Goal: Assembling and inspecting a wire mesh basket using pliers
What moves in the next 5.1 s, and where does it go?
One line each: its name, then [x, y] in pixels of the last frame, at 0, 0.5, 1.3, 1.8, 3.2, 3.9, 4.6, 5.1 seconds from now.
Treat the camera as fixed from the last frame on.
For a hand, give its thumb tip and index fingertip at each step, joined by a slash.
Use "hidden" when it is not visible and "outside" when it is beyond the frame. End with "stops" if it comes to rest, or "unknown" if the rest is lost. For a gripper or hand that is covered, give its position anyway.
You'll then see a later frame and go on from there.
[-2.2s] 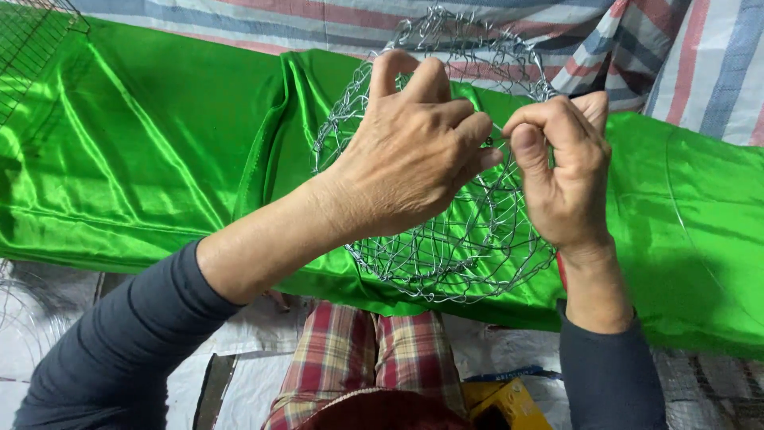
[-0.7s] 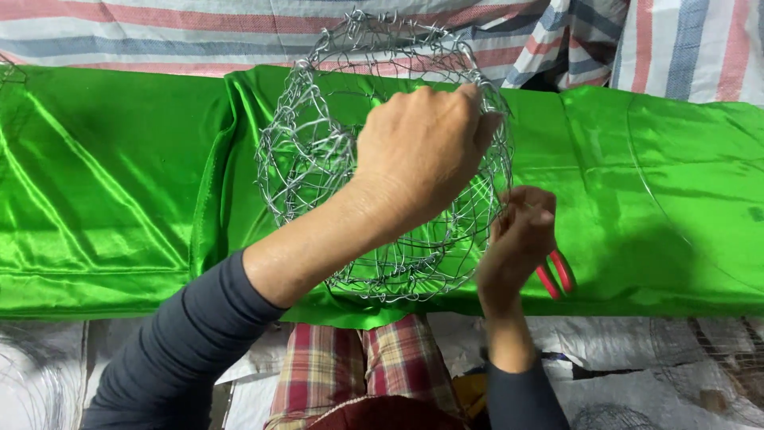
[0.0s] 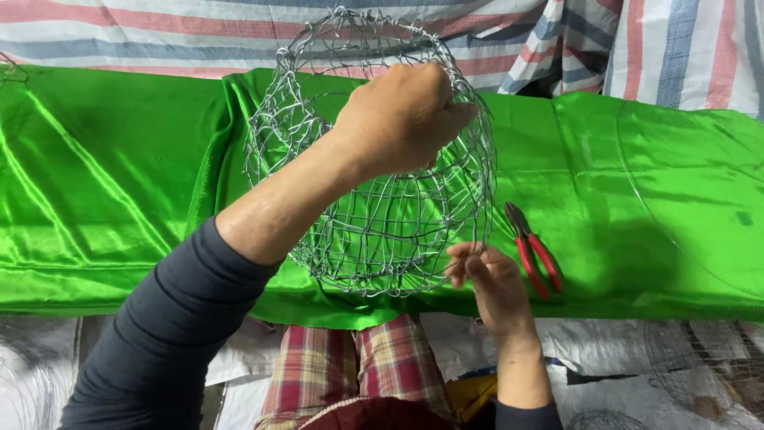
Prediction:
left hand: [462, 108]/[425, 141] [461, 100]/[430, 134] [455, 87]/[425, 127] [440, 87]/[423, 121] [459, 85]/[440, 110] [393, 315]/[368, 282] [386, 284]/[380, 287] [381, 282]/[382, 283]
right hand: [472, 265]/[452, 255] [464, 264]/[453, 266] [460, 284]/[450, 282] [454, 280]/[442, 251] [428, 304]/[423, 288] [428, 296]/[462, 249] [408, 294]/[430, 272] [398, 287]/[428, 275]

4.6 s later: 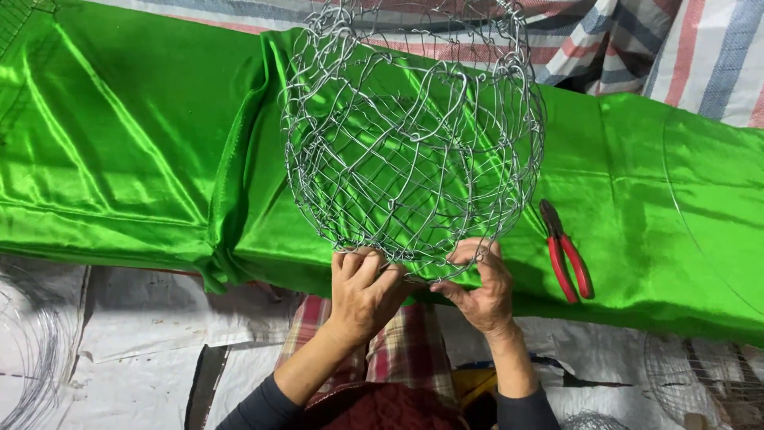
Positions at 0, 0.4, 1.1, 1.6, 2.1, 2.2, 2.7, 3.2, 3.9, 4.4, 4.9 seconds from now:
silver wire mesh basket: [414, 134] [415, 133] [420, 128] [415, 124] [421, 122] [423, 120] [424, 128] [425, 130] [408, 137] [418, 114] [416, 127]
right hand: [429, 284]/[453, 265] [419, 276]/[451, 267] [428, 279]/[456, 253] [443, 274]/[472, 255] [449, 273]/[473, 255] [448, 276]/[471, 256] [454, 272]/[460, 260] [454, 271]/[465, 262] [542, 202]/[544, 158] [493, 228]/[535, 192] [471, 259]/[511, 227]

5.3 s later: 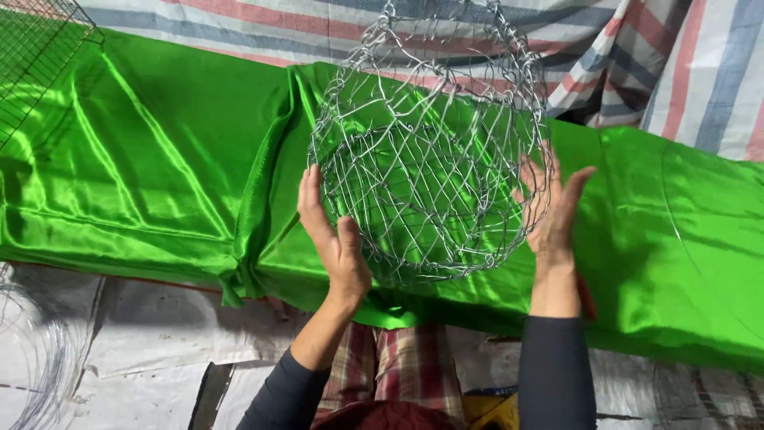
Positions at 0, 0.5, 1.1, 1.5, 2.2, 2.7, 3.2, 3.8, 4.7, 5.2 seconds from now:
left hand: [346, 221]/[310, 169] [381, 213]/[351, 166] [306, 128]/[309, 101] [316, 68]/[339, 60] [434, 276]/[401, 239] [436, 274]/[396, 256] [417, 268]/[395, 258] [426, 274]/[402, 260] [506, 307]/[512, 258] [508, 309]/[520, 258]
right hand: [591, 172]/[548, 143] [592, 180]/[546, 147] [572, 188]/[528, 166] [518, 262]/[514, 223] [459, 273]/[472, 258] [464, 262]/[480, 259] [442, 276]/[463, 258] [449, 265]/[472, 261] unknown

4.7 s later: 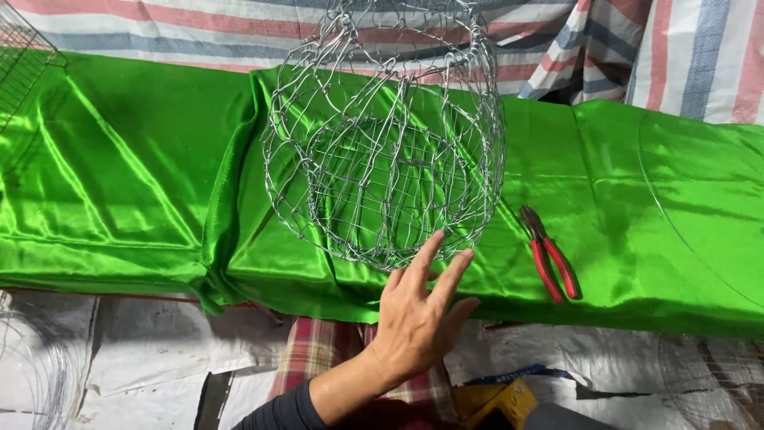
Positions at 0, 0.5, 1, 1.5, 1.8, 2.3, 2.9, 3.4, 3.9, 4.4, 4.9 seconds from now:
left hand: [470, 301]/[468, 252] [475, 304]/[478, 251] [482, 315]/[483, 272] [260, 174]/[251, 152] [251, 166]/[243, 142] [251, 114]/[271, 98] [398, 281]/[387, 240] [395, 274]/[376, 252] [394, 278]/[376, 256] [389, 264]/[372, 235] [388, 250]/[385, 221]

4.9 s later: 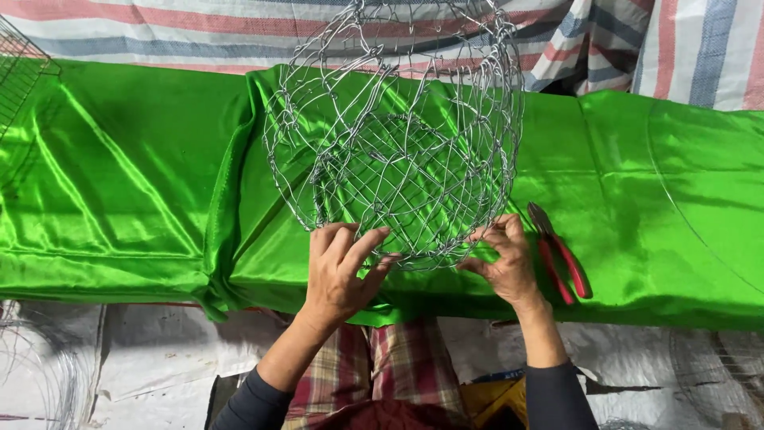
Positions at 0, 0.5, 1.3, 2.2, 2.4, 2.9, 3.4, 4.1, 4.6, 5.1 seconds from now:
silver wire mesh basket: [394, 129] [396, 131] [389, 127] [390, 132] [408, 131] [403, 137] [418, 144] [417, 147] [417, 144] [404, 144]
left hand: [392, 255]/[388, 226] [384, 248]/[381, 223] [309, 221]/[275, 182] [273, 160]/[243, 129] [284, 212]/[286, 197] [304, 233]/[307, 214] [371, 289]/[358, 269] [385, 289]/[357, 234] [393, 280]/[365, 240] [377, 274]/[356, 233]
right hand: [453, 265]/[477, 254] [449, 257]/[474, 249] [549, 203]/[535, 184] [474, 246]/[509, 208] [436, 283]/[448, 262] [365, 310]/[387, 270] [446, 290]/[456, 265] [413, 287]/[422, 284] [414, 285]/[426, 294] [393, 300]/[410, 270]

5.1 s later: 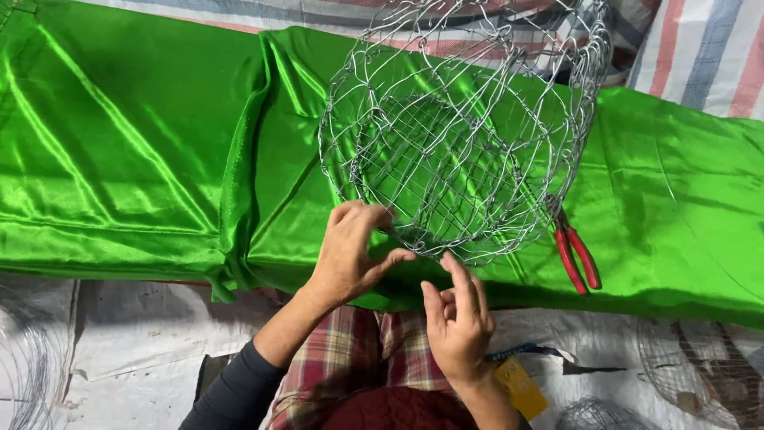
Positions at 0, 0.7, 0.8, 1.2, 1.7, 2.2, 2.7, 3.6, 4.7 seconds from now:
silver wire mesh basket: [461, 124] [455, 119] [458, 119] [453, 117] [456, 120] [458, 123] [459, 119] [460, 115] [453, 141]
left hand: [414, 258]/[394, 215] [420, 252]/[388, 235] [417, 253]/[392, 236] [424, 249]/[395, 238] [447, 284]/[424, 260] [458, 264]/[437, 255] [459, 259]/[431, 263] [322, 136]/[321, 113] [293, 168]/[320, 167]
right hand: [427, 284]/[449, 255] [426, 255]/[428, 261] [425, 255]/[431, 261] [427, 248]/[440, 264] [484, 268]/[502, 244] [474, 262]/[482, 258] [469, 256]/[483, 259] [601, 149]/[562, 128] [570, 229]/[565, 167]

